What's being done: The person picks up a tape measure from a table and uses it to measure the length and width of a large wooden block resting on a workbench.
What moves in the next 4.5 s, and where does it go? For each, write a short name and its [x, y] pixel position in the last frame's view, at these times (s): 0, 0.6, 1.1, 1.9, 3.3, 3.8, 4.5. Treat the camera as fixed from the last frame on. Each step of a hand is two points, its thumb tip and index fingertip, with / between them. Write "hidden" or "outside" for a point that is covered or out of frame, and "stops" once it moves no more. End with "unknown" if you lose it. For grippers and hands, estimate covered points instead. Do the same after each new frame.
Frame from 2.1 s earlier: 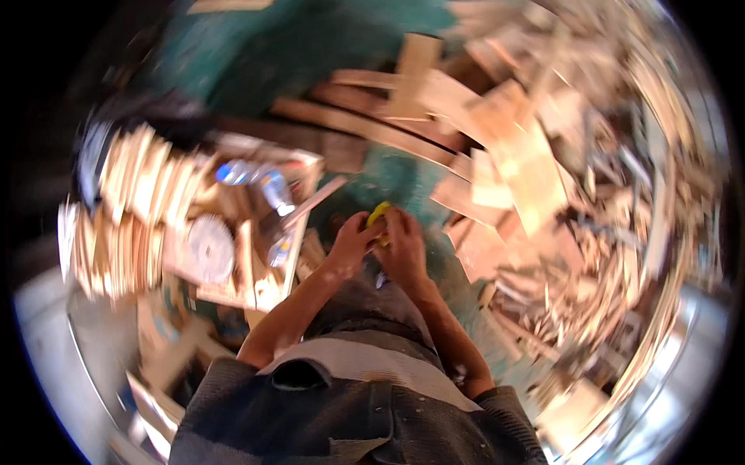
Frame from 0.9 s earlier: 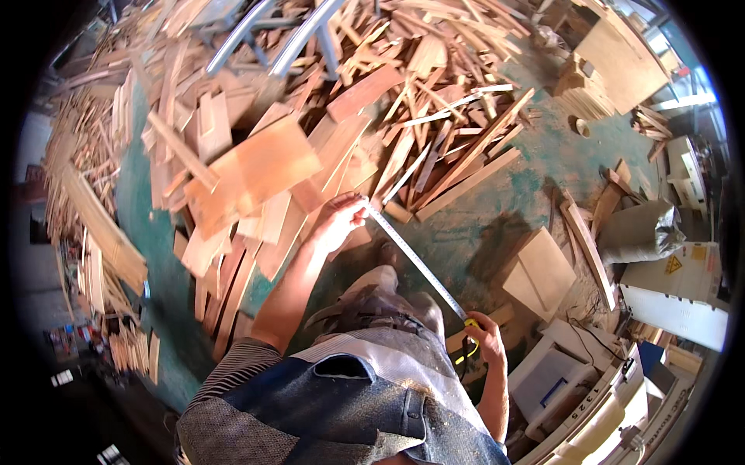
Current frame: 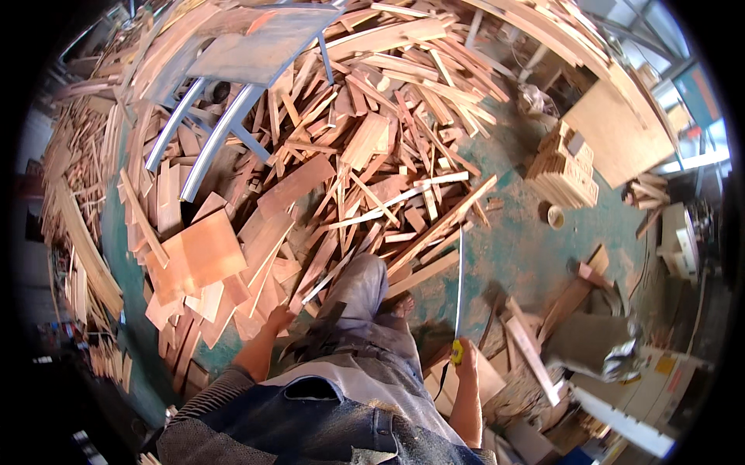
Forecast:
yellow tape measure: [458, 351] [464, 215] [455, 114] [458, 36] outside outside outside
left hand: [294, 316]/[290, 314] [330, 203]/[325, 206] [314, 59]/[306, 61] [328, 28]/[302, 37] [297, 30]/[287, 39] [299, 28]/[282, 34] [299, 34]/[279, 38]
right hand: [461, 340]/[454, 340] [480, 251]/[480, 255] [451, 102]/[449, 110] [450, 32]/[451, 39] outside outside outside

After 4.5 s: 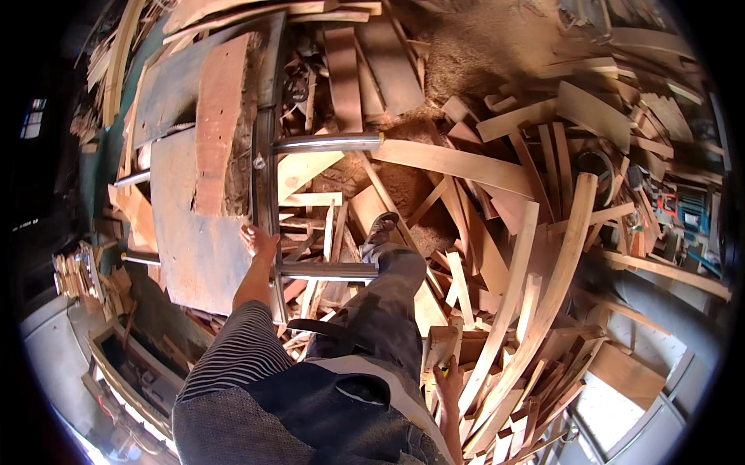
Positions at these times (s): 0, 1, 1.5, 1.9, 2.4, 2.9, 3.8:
yellow tape measure: [443, 372] [428, 241] [408, 139] [350, 98] [338, 59] [257, 119] [222, 38]
left hand: [277, 236]/[247, 226] [279, 232]/[270, 226] [281, 235]/[270, 229] [280, 230]/[265, 231] [282, 233]/[262, 244] [255, 131]/[261, 131] [217, 224]/[222, 225]
right hand: [435, 369]/[454, 357] [447, 197]/[464, 170] [399, 128]/[399, 135] [335, 93]/[338, 103] [327, 59]/[329, 68] [257, 123]/[247, 128] [234, 42]/[224, 43]

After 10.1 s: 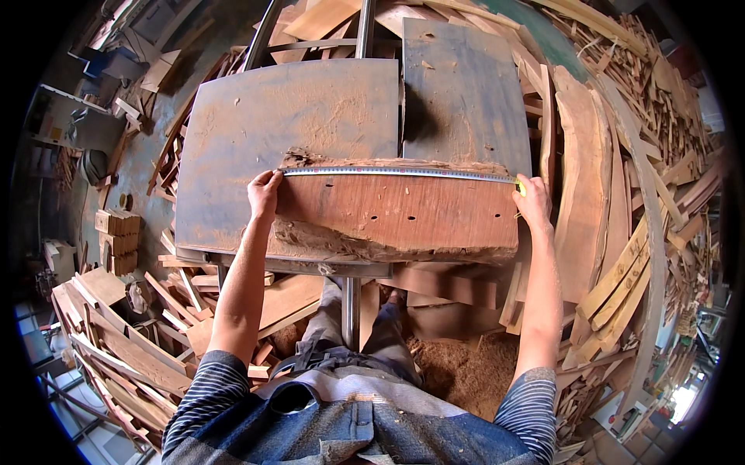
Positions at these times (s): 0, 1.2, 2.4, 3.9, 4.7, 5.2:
yellow tape measure: [519, 187] [410, 337] [303, 337] [236, 230] [236, 230] [250, 240]
left hand: [279, 171]/[279, 179] [334, 319]/[332, 314] [296, 330]/[302, 319] [274, 216]/[261, 205] [283, 213]/[275, 206] [259, 220]/[241, 207]
right hand: [517, 193]/[521, 175] [402, 343]/[404, 329] [415, 326]/[415, 318] [483, 252]/[482, 253] [464, 287]/[463, 288] [442, 320]/[441, 321]

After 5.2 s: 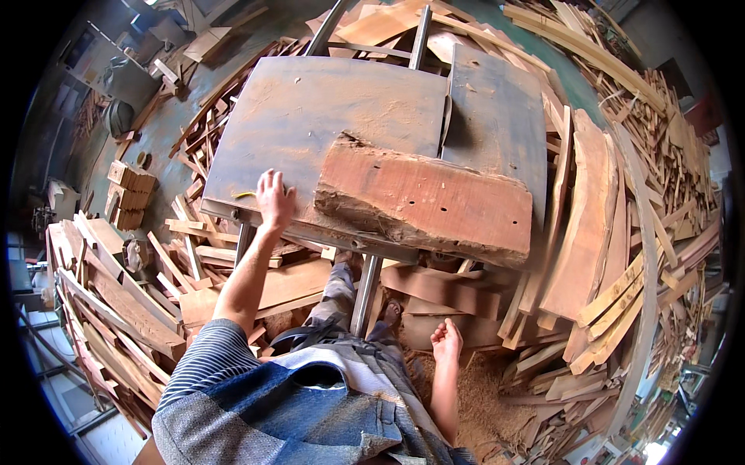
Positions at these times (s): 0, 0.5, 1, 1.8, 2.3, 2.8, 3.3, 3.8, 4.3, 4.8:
yellow tape measure: [287, 203] [303, 215] [351, 310] [273, 180] [299, 152] [300, 159] [303, 166] [303, 163] [308, 158] [310, 157]
left hand: [296, 190]/[282, 174] [306, 220]/[307, 204] [372, 308]/[374, 291] [296, 174]/[291, 178] [323, 144]/[317, 146] [325, 149]/[317, 151] [327, 153]/[319, 156] [324, 150]/[318, 153] stops
right hand: [450, 319]/[448, 320] [378, 281]/[372, 275] [376, 306]/[374, 309] [542, 237]/[539, 238] [534, 205]/[533, 207] [536, 206]/[535, 207] [539, 209]/[538, 210] [541, 208]/[539, 209] [532, 202]/[531, 202] [530, 199]/[529, 200]

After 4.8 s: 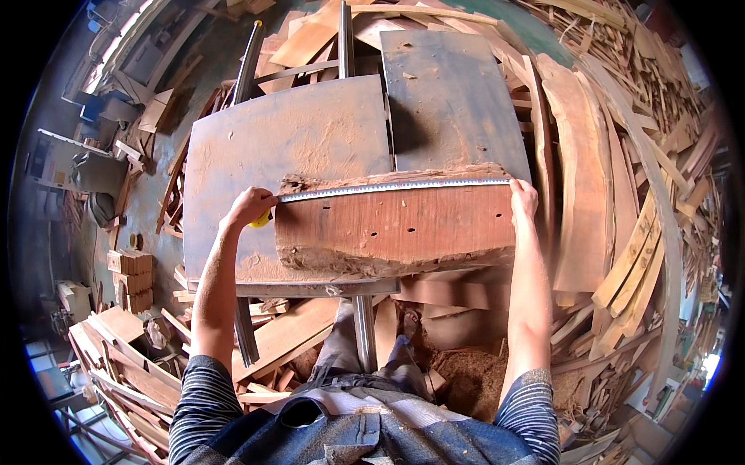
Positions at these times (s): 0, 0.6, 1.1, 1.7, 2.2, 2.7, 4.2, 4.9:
yellow tape measure: [261, 216] [262, 216] [261, 218] [263, 218] [269, 254] [323, 385] [210, 262] [210, 262]
large reddish wooden block: [396, 221] [396, 221] [396, 221] [396, 221] [396, 221] [396, 221] [394, 216] [394, 194]
left hand: [275, 200]/[272, 202] [275, 203]/[275, 205] [275, 201]/[275, 204] [276, 201]/[274, 205] [299, 231]/[294, 229] [359, 325]/[352, 307] [311, 278]/[318, 239] [307, 252]/[316, 215]
right hand: [513, 179]/[513, 179] [514, 180]/[513, 181] [519, 188]/[523, 185] [506, 193]/[515, 188] [500, 255]/[508, 246] [476, 313]/[468, 304] [461, 259]/[459, 222] [458, 235]/[455, 198]

